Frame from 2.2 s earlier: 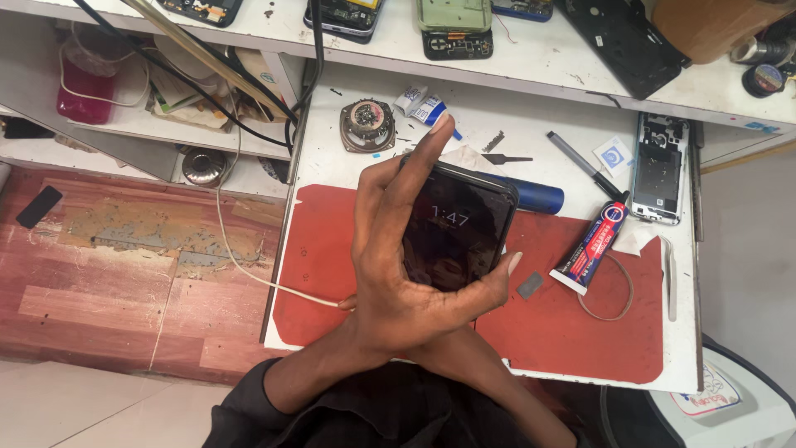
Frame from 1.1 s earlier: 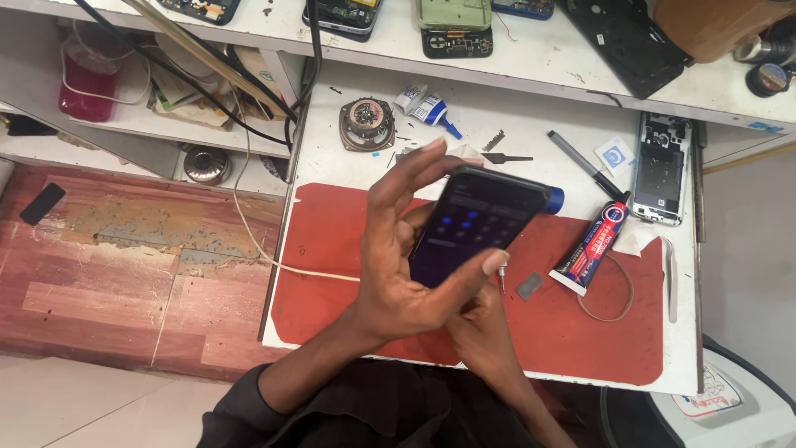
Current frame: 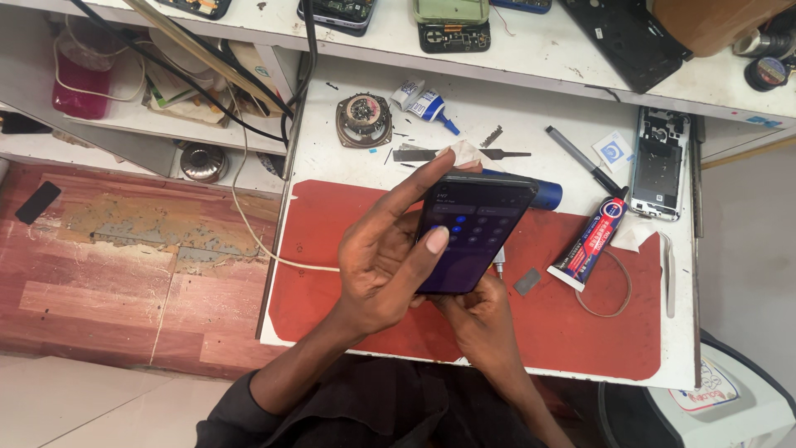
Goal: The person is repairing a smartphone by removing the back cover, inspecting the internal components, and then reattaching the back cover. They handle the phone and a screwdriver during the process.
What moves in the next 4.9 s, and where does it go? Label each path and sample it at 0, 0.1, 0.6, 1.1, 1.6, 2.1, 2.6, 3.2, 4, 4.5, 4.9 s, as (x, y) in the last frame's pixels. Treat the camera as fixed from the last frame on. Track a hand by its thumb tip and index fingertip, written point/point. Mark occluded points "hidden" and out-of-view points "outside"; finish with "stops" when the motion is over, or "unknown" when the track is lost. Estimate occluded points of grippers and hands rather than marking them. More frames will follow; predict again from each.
black smartphone with sticker: (470, 235) (472, 235) (470, 244) (463, 247) (467, 248) (465, 249) (449, 246) (399, 228) (320, 195) (329, 201) (347, 235)
white charging cable: (252, 234) (254, 233) (252, 232) (250, 233) (251, 234) (250, 235) (250, 235) (256, 227) (249, 213) (229, 121) (232, 138)
left hand: (437, 234)/(440, 159) (437, 239)/(440, 163) (465, 270)/(448, 184) (474, 286)/(427, 180) (441, 263)/(435, 179) (454, 281)/(439, 194) (448, 274)/(408, 181) (360, 229)/(320, 133) (348, 182)/(234, 131) (392, 205)/(225, 139) (428, 250)/(259, 173)
right hand: (429, 287)/(424, 278) (431, 285)/(423, 279) (435, 288)/(434, 286) (437, 288)/(431, 286) (431, 286)/(435, 266) (432, 287)/(430, 276) (422, 288)/(422, 271) (438, 284)/(440, 265) (408, 293)/(424, 275) (407, 296)/(425, 279) (420, 296)/(435, 288)

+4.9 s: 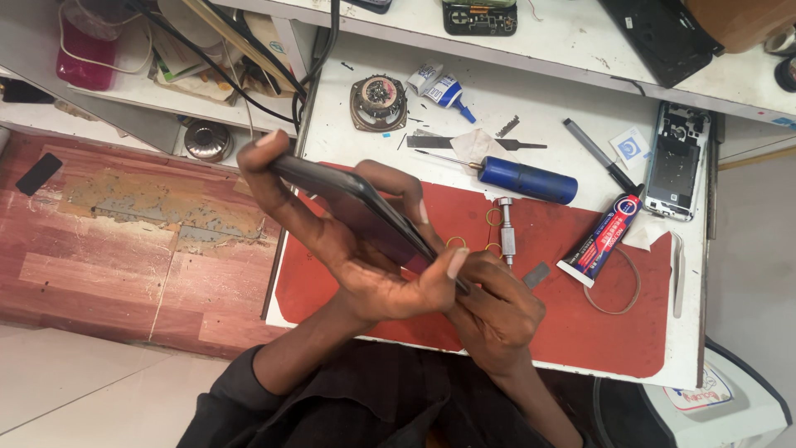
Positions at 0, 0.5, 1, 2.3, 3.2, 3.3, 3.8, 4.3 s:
black smartphone with sticker: (371, 221) (394, 212) (476, 219) (461, 206) (471, 212) (475, 216) (484, 221) (459, 223)
white charging cable: (249, 118) (283, 206) (296, 211) (298, 220) (298, 216) (306, 209) (319, 204) (323, 205)
silver precision screwdriver: (507, 234) (507, 234) (507, 234) (507, 234) (507, 234) (507, 234) (507, 234) (499, 217)
left hand: (450, 240)/(285, 153) (384, 219)/(412, 96) (428, 200)/(483, 153) (442, 180)/(457, 128) (476, 230)/(449, 117) (477, 239)/(446, 105) (498, 246)/(474, 172) (493, 284)/(468, 185)
right hand: (432, 287)/(448, 280) (457, 301)/(448, 260) (507, 258)/(511, 220) (460, 239)/(501, 172) (487, 233)/(487, 181) (490, 228)/(480, 178) (504, 230)/(461, 213) (497, 214)/(491, 213)

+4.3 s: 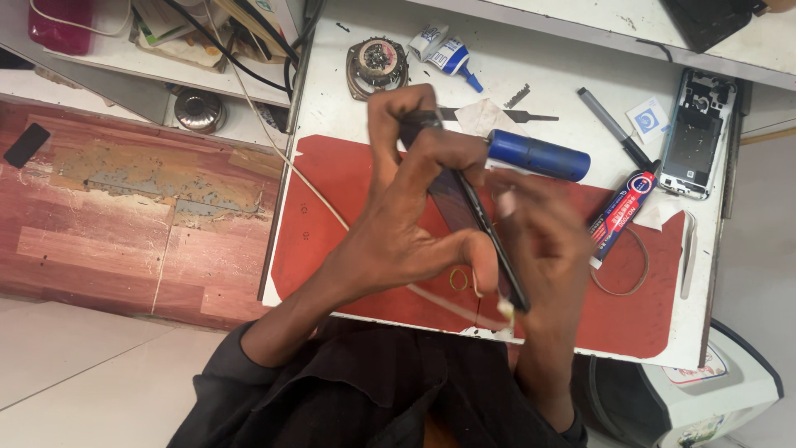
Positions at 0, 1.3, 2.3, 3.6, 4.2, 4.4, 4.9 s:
black smartphone with sticker: (463, 212) (458, 213) (455, 217) (450, 216) (440, 219) stops
silver precision screwdriver: (506, 203) (565, 233) (556, 263) (546, 262) (528, 266) stops
left hand: (498, 280)/(474, 169) (499, 257)/(470, 180) (497, 254)/(473, 185) (490, 248)/(466, 195) (473, 248)/(451, 201) stops
right hand: (505, 201)/(497, 198) (550, 239)/(571, 220) (535, 263)/(559, 240) (525, 265)/(549, 240) (506, 271)/(527, 242) stops

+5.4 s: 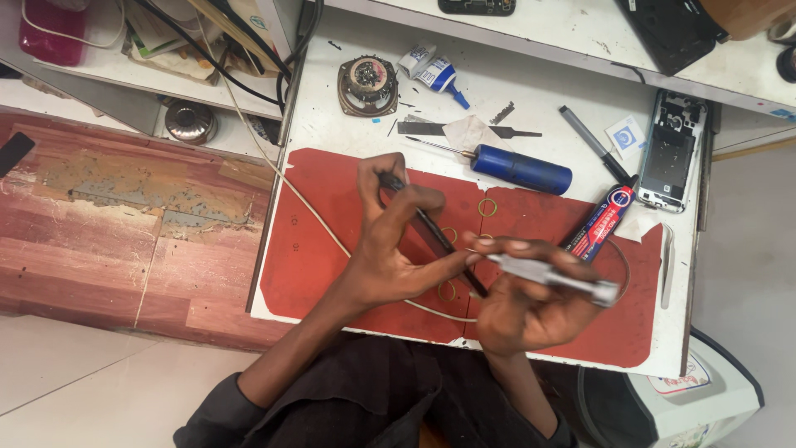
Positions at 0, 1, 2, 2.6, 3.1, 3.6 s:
black smartphone with sticker: (433, 234) outside hidden hidden hidden hidden
white charging cable: (301, 199) hidden hidden hidden (208, 139) (208, 139)
silver precision screwdriver: (550, 275) (488, 217) (489, 210) (493, 222) (488, 238) (498, 234)
left hand: (465, 253)/(434, 205) outside unknown
right hand: (537, 280)/(566, 252) (473, 219)/(482, 194) (476, 215)/(487, 192) (481, 224)/(487, 199) (479, 243)/(485, 218) (493, 236)/(502, 212)

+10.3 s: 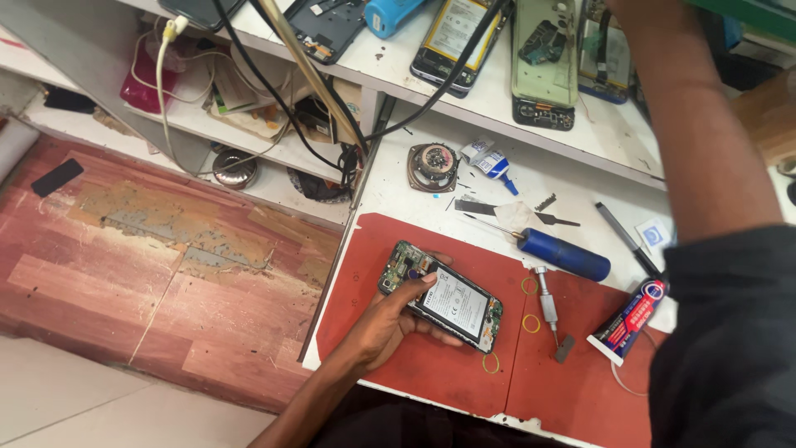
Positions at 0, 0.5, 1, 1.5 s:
left hand: (427, 275)/(447, 265) (431, 276)/(450, 265) (445, 280)/(459, 266) (441, 272)/(455, 257)

